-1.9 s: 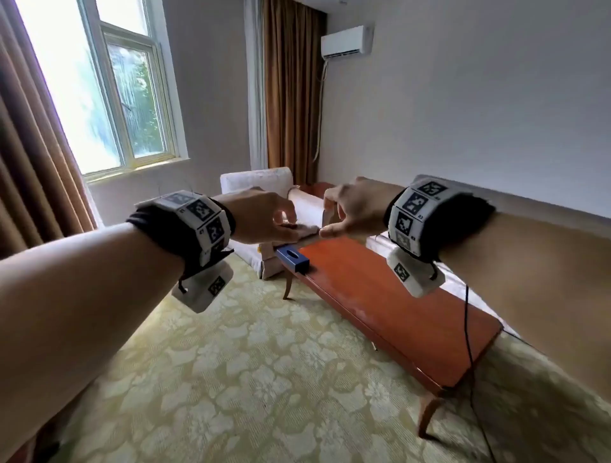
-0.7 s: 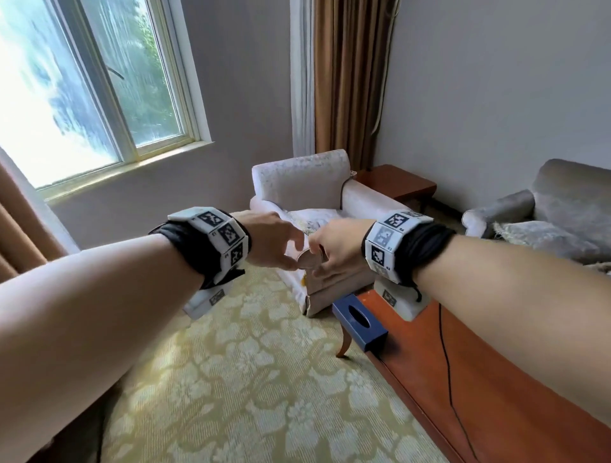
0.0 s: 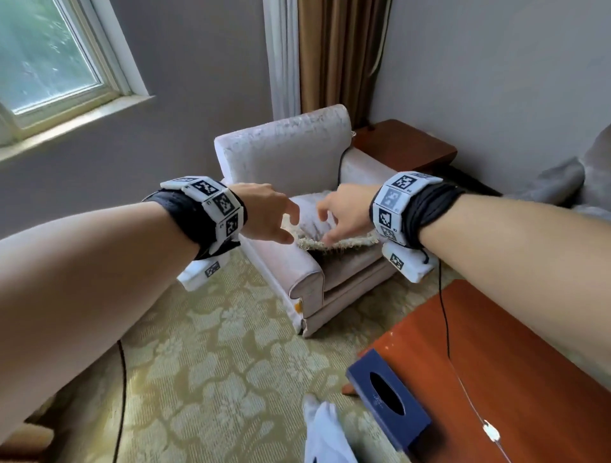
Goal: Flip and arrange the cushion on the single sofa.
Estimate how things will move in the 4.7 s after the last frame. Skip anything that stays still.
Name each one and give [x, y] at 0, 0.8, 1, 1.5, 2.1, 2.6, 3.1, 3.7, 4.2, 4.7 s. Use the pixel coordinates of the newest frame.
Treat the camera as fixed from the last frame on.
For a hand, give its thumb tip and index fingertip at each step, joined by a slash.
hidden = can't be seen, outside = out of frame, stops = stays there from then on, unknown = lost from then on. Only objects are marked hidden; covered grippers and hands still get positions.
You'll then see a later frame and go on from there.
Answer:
grey velvet fringed cushion: [315, 221] [315, 221] [315, 221] [315, 221] [316, 212] [316, 214] [318, 197] [315, 153] [306, 146] [308, 150]
left hand: [296, 238]/[298, 223] [303, 145]/[305, 144] [304, 144]/[306, 144] [315, 164]/[310, 167] [307, 201]/[292, 202] [309, 206]/[291, 203] [310, 198]/[292, 192] [313, 174]/[295, 165] [304, 172]/[286, 160] [293, 171]/[285, 167]
right hand: [319, 238]/[324, 218] [315, 145]/[319, 141] [314, 139]/[317, 136] [323, 158]/[323, 159] [327, 198]/[327, 196] [327, 205]/[331, 198] [328, 187]/[329, 182] [331, 151]/[333, 145] [324, 157]/[330, 142] [325, 160]/[329, 147]

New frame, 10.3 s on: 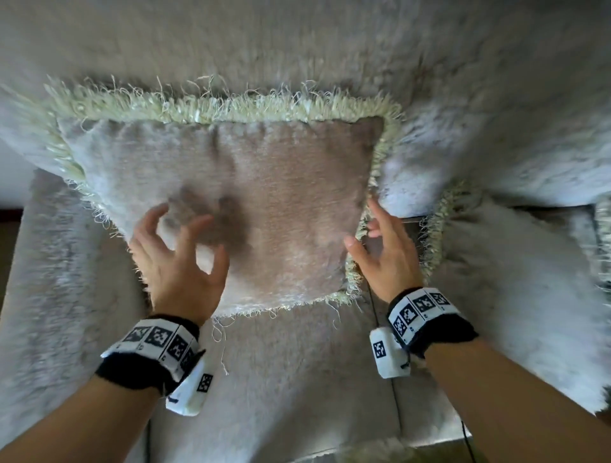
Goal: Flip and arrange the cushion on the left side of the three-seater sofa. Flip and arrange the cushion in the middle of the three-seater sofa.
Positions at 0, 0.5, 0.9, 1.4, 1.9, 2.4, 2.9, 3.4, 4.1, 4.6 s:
grey-pink velvet fringed cushion: [520, 291] [520, 291] [520, 291] [520, 291] [512, 292] [524, 287] [553, 177] [511, 175] [500, 182] [500, 182]
left hand: [217, 247]/[206, 226] [426, 255]/[418, 236] [526, 269]/[509, 250] [539, 274]/[517, 253] [501, 258]/[477, 226] [529, 257]/[493, 219] [546, 208]/[493, 164] [507, 211]/[459, 174] [554, 207]/[510, 186] outside
right hand: [348, 237]/[369, 200] [547, 304]/[543, 279] outside outside/[610, 277] [582, 269]/[591, 258] [587, 268]/[602, 255] outside [605, 174]/outside outside outside

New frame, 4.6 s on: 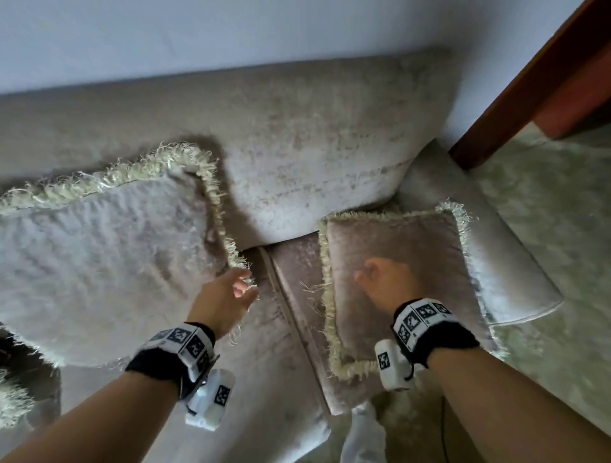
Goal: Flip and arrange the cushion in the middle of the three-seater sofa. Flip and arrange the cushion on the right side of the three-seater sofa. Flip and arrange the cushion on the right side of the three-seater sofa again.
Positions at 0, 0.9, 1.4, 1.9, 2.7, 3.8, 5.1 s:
mauve velvet fringed cushion: [401, 282] [401, 282] [402, 277] [389, 198] [352, 181] [386, 199] [386, 199]
left hand: [255, 288]/[252, 274] [371, 256]/[353, 251] [367, 250]/[342, 236] [357, 224]/[313, 205] [328, 207]/[282, 202] [500, 265]/[475, 237] [461, 242]/[437, 210]
right hand: [360, 273]/[366, 272] [447, 250]/[457, 241] [436, 247]/[452, 233] [439, 197]/[458, 174] [402, 174]/[419, 157] [555, 241]/[528, 211] [513, 212]/[496, 183]

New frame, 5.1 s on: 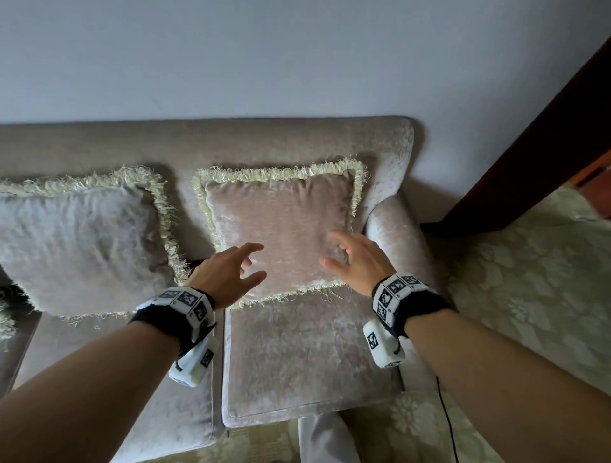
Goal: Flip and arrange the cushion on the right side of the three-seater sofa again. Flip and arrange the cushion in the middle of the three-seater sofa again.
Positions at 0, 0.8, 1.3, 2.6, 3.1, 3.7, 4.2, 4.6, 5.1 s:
grey-pink velvet fringed cushion: [86, 246] [86, 246] [86, 246] [86, 246] [86, 246] [86, 246] [86, 246] [46, 233] outside
mauve velvet fringed cushion: [282, 232] [284, 215] [286, 215] [185, 229] stops
left hand: [268, 272]/[266, 244] [254, 245]/[226, 226] [255, 237]/[223, 224] [214, 237]/[212, 239] [114, 267]/[110, 264] outside [19, 273]/outside [48, 267]/[17, 237] [22, 268]/outside
right hand: [321, 257]/[328, 233] [322, 235]/[341, 213] [324, 221]/[341, 204] [296, 208]/[299, 200] [143, 262]/[154, 252] [58, 274]/[77, 260] [97, 251]/[120, 220] [109, 246]/[135, 219] [44, 215]/[59, 177]

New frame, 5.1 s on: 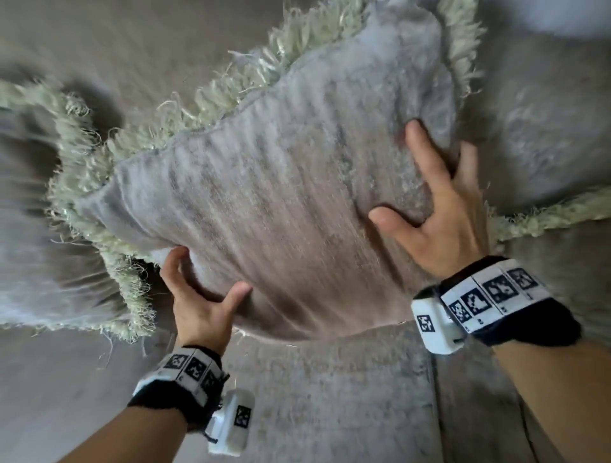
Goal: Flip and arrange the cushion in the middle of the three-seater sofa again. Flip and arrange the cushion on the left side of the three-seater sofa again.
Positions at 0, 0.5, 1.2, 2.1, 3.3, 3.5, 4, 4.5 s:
pinkish velvet fringed cushion: [48, 234] [48, 234] [48, 234] [48, 234] [11, 191] [6, 194] outside outside
grey-pink velvet fringed cushion: [296, 191] [296, 193] [293, 212] stops
left hand: [249, 283]/[185, 247] [266, 270]/[203, 250] [204, 253]/[188, 230] outside outside outside outside outside
right hand: [375, 207]/[421, 120] [360, 202]/[390, 132] [369, 261]/[385, 233] outside/[40, 348] outside/[31, 186] outside/[44, 184] outside outside

